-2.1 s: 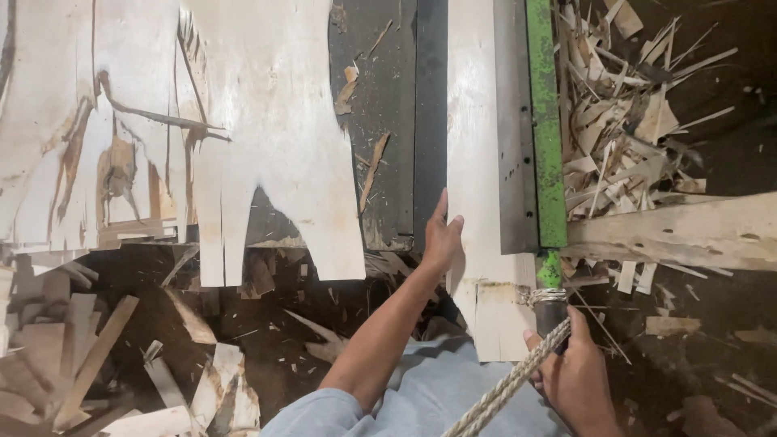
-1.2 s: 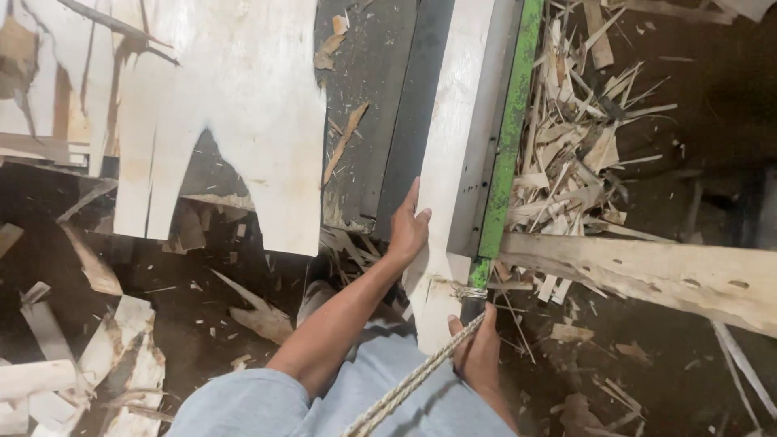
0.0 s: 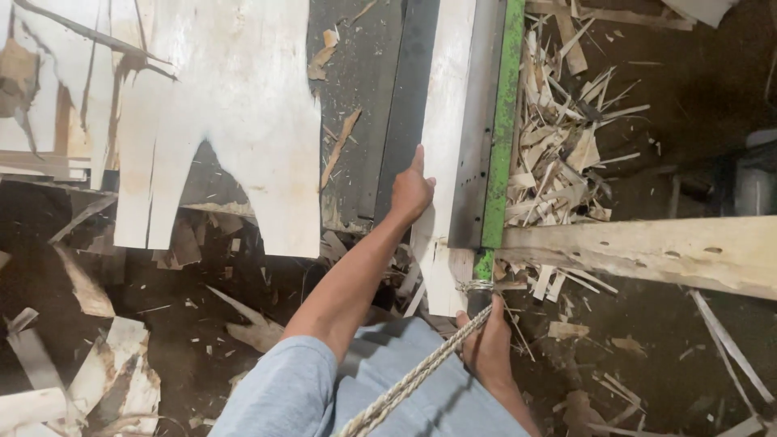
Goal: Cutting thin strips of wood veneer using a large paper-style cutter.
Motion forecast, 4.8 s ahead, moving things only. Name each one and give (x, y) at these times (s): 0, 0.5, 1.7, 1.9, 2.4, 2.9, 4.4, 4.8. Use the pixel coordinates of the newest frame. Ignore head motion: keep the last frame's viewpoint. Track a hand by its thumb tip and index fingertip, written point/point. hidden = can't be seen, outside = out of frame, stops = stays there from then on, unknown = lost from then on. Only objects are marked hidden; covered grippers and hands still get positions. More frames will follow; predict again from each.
green cutter blade arm with black handle: (495, 152) (482, 149) (560, 144) (560, 144) (560, 144) (560, 144) (560, 144) (537, 130)
long pale veneer strip: (446, 97) (445, 95) (438, 112) (434, 106) (413, 60) (415, 31) (217, 55) (203, 90)
veneer piece with ragged notch and brown streak: hidden hidden hidden hidden (530, 73) (648, 86) outside outside
braided rope: (419, 374) (397, 369) (447, 372) (447, 372) (447, 372) (447, 372) (447, 372) (454, 380)
left hand: (434, 179)/(417, 143) (436, 177)/(420, 140) (423, 184)/(419, 179) (422, 183)/(419, 180) (403, 179)/(398, 171) (399, 184)/(399, 171) (331, 114)/(325, 110) (330, 107)/(324, 104)
right hand: (459, 310)/(475, 295) (446, 306)/(462, 297) (443, 248)/(453, 243) (453, 255)/(460, 252) (493, 297)/(489, 298) (623, 221)/(624, 217) (522, 247)/(506, 234) (475, 305)/(508, 272)

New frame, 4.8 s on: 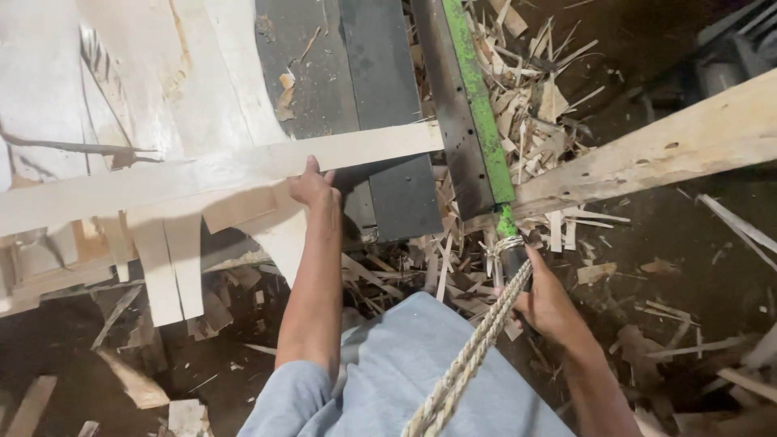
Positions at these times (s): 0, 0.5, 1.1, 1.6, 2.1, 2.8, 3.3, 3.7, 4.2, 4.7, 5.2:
green cutter blade arm with black handle: (474, 109) (458, 132) (469, 104) (441, 113) stops
long pale veneer strip: (200, 177) (205, 171) (131, 199) (48, 310) outside hidden hidden hidden hidden hidden hidden
veneer piece with ragged notch and brown streak: (212, 79) (212, 79) (212, 79) (212, 79) (212, 79) (212, 79) (159, 78) (174, 56) (179, 100) (232, 137) (325, 145)
braided rope: (471, 352) (414, 369) outside outside stops
left hand: (311, 157)/(306, 156) (309, 160)/(303, 160) (308, 194)/(302, 194) (270, 286)/(257, 280) outside (278, 252)/(238, 234) (259, 223)/(223, 205) (252, 208)/(228, 182) (219, 273)/(184, 244) (301, 299)/(302, 288) (340, 282)/(337, 261)
right hand: (493, 289)/(516, 248) (477, 292)/(485, 273) (515, 276)/(504, 261) (388, 276)/(390, 263) outside/(71, 418) (329, 328)/(330, 328) (352, 324)/(355, 327) (358, 345)/(356, 340) (356, 305)/(352, 299) (339, 309)/(337, 292) (408, 322)/(409, 309)

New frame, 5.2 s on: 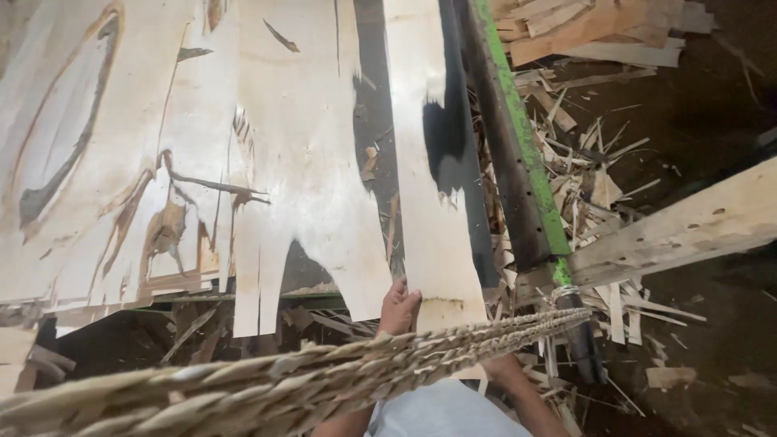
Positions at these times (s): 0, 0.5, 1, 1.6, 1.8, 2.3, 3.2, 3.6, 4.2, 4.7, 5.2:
green cutter blade arm with black handle: (520, 140) (520, 140) (546, 129) (547, 132) (550, 129) (556, 129) (544, 146) (541, 148) (535, 144) (529, 147) (523, 154)
veneer piece with ragged notch and brown streak: (416, 170) (450, 179) (466, 176) (487, 171) (491, 168) (493, 172) (505, 170) (501, 174) (489, 163) (484, 168) (473, 158)
braided rope: (328, 376) (328, 376) (391, 372) (433, 379) (480, 379) (571, 358) (509, 372) (516, 378) (539, 371) (548, 373) (561, 378)
left hand: (417, 292)/(414, 275) (444, 317)/(452, 304) (479, 321)/(461, 287) (500, 314)/(482, 281) (506, 318)/(490, 286) (506, 332)/(488, 303) (520, 335)/(503, 305) (519, 324)/(504, 293) (515, 312)/(503, 278) (513, 309)/(501, 276) (495, 268)/(480, 242)
right hand: (473, 353)/(474, 341) (534, 327)/(529, 309) (590, 324)/(586, 288) (599, 323)/(593, 281) (601, 320)/(593, 281) (602, 308)/(598, 283) (579, 325)/(588, 290) (571, 314)/(579, 288) (573, 313)/(584, 285) (570, 316)/(577, 290) (566, 320)/(575, 292)

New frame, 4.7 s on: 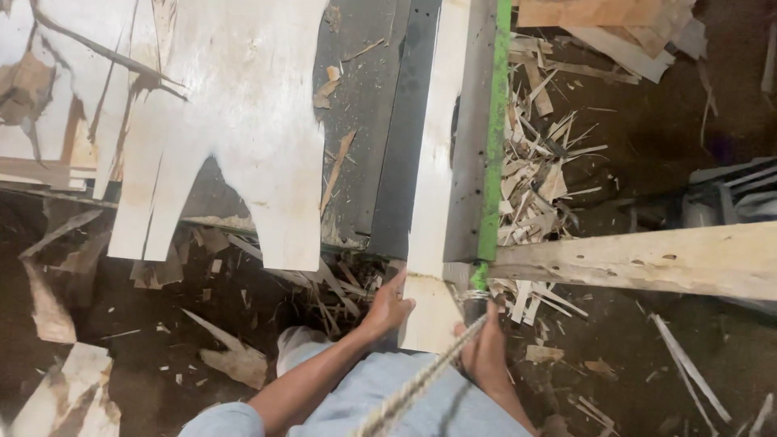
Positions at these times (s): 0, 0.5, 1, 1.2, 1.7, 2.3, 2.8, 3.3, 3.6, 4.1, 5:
green cutter blade arm with black handle: (487, 146) (479, 152) (485, 163) (471, 176) (472, 177) (447, 190) (478, 163) (488, 151) (479, 153) (459, 170) (459, 170)
veneer piece with ragged notch and brown streak: (435, 152) (426, 134) (427, 139) (434, 142) (423, 137) (425, 139) (422, 106) (402, 143) (392, 142) (268, 157) (244, 172)
short veneer strip with splintered end: hidden hidden hidden hidden hidden hidden hidden hidden hidden (410, 120) (376, 182)
braided rope: (425, 376) (435, 387) (467, 397) (375, 398) (407, 403) (294, 394) (349, 375) (292, 358) (263, 361) (346, 389) (346, 389)
left hand: (412, 302)/(411, 266) (408, 256)/(402, 223) (411, 246)/(406, 210) (413, 246)/(407, 211) (410, 239)/(402, 204) (408, 211)/(407, 184) (399, 241)/(390, 212) (331, 327)/(329, 293) (350, 274)/(352, 263) (168, 361)/(179, 336) (160, 370)/(167, 358)
right hand: (462, 326)/(476, 302) (458, 331)/(475, 306) (466, 337)/(484, 312) (440, 327)/(459, 307) (452, 333)/(471, 308) (420, 333)/(435, 309) (444, 347)/(455, 328) (447, 342)/(466, 316) (449, 336)/(457, 319) (359, 303)/(368, 286) (296, 193)/(296, 201)

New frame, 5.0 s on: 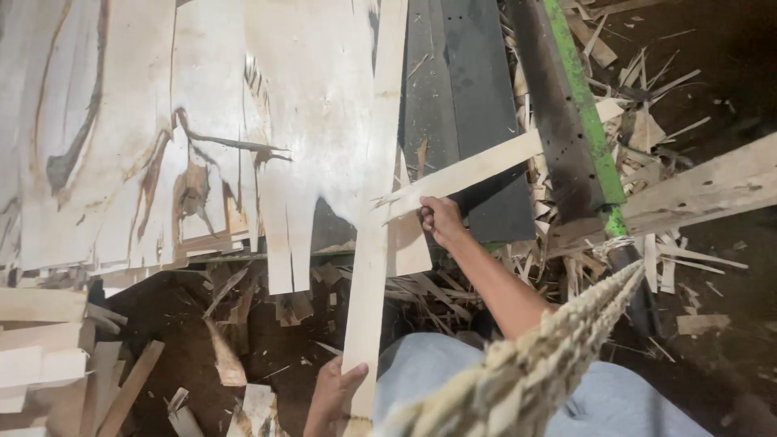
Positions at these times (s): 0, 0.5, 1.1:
veneer piece with ragged notch and brown streak: (379, 194) (398, 139) (340, 177)
short veneer strip with splintered end: (492, 160) (500, 167) (375, 183)
left hand: (367, 366)/(366, 359) (358, 371)/(361, 358) (331, 338)/(330, 323)
right hand: (422, 199)/(424, 205) (430, 217)/(432, 221) (376, 266)/(373, 261)

